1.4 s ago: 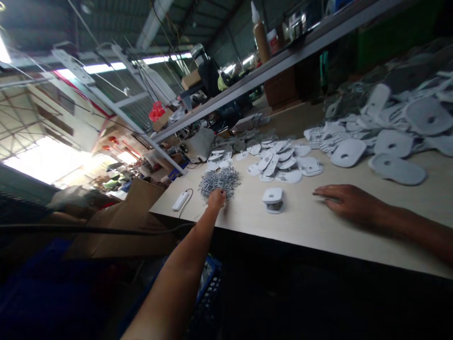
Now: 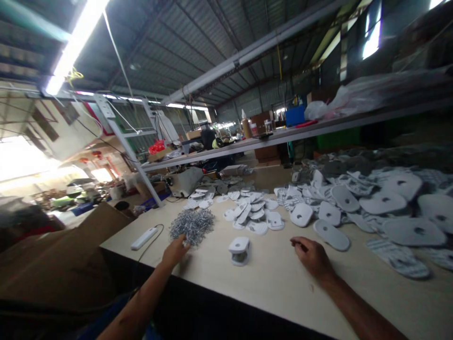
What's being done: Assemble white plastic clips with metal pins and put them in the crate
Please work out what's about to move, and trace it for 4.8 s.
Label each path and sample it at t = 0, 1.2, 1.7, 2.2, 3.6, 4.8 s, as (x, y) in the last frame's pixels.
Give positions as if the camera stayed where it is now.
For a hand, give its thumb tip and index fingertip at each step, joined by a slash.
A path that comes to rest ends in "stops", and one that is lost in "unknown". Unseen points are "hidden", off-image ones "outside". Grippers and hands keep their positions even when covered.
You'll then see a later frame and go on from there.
left hand: (188, 244)/(187, 241) (183, 260)/(188, 256) unknown
right hand: (298, 244)/(291, 242) (225, 224)/(221, 215) (209, 227)/(210, 220) (206, 228)/(210, 228) (209, 216)/(210, 217) (210, 229)/(216, 234)

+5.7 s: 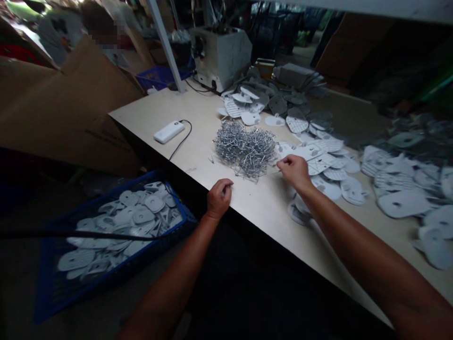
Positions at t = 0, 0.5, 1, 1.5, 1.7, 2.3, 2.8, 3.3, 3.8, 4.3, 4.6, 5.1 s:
white plastic clip: (299, 209) (299, 209) (299, 209) (299, 209) (299, 209) (299, 209) (299, 209) (299, 209) (299, 209) (299, 209) (310, 206) (309, 210)
metal spring pin: (275, 166) (278, 162) (290, 160) (273, 213) (277, 222) (294, 232) (299, 230) (299, 227) (299, 227) (299, 227) (299, 226) (302, 230)
left hand: (226, 187)/(233, 185) (227, 187)/(233, 185) (230, 187)/(234, 184) (278, 215)/(274, 217) (280, 223)/(276, 225) (295, 236)/(292, 237) (295, 227)/(292, 229) (296, 222)/(293, 224) (296, 221)/(292, 223) (296, 221)/(295, 214) (296, 220)/(296, 215) (297, 224)/(294, 220)
right hand: (277, 167)/(275, 170) (282, 161)/(281, 164) (292, 161)/(293, 163) (277, 225)/(277, 228) (281, 232)/(277, 231) (301, 235)/(297, 231) (308, 232)/(304, 229) (306, 230)/(304, 228) (306, 230)/(306, 229) (307, 230)/(308, 228) (307, 228)/(309, 228) (310, 229)/(315, 230)

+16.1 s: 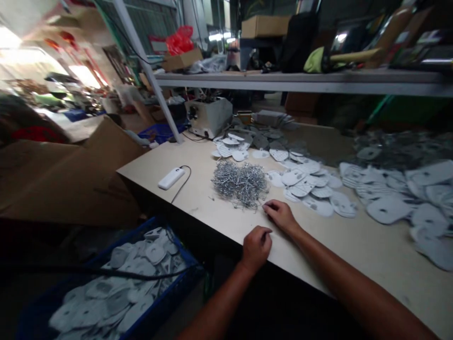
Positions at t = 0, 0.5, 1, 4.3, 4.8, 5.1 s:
ribbed white plastic clip half: (302, 189) (311, 188) (325, 191) (255, 244) stops
left hand: (266, 235)/(272, 232) (267, 235)/(273, 232) (267, 234)/(272, 232) (241, 234)/(260, 230) stops
right hand: (264, 205)/(263, 208) (310, 194)/(301, 190) (334, 195)/(335, 198) unknown

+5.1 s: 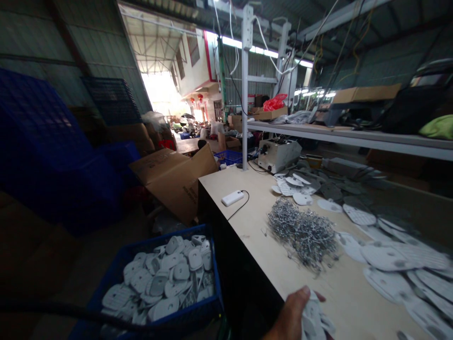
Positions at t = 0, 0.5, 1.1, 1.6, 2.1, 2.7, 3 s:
ribbed white plastic clip half: (313, 318) (317, 335) (322, 336) (321, 331) (319, 323) outside outside
smooth white plastic clip half: hidden outside outside outside (345, 339) outside (396, 334)
left hand: (298, 290)/(320, 302) (307, 288)/(325, 296) (319, 305)/(327, 297) (311, 297)/(329, 297) (314, 295)/(329, 295) (342, 339)/(329, 301) outside/(313, 317)

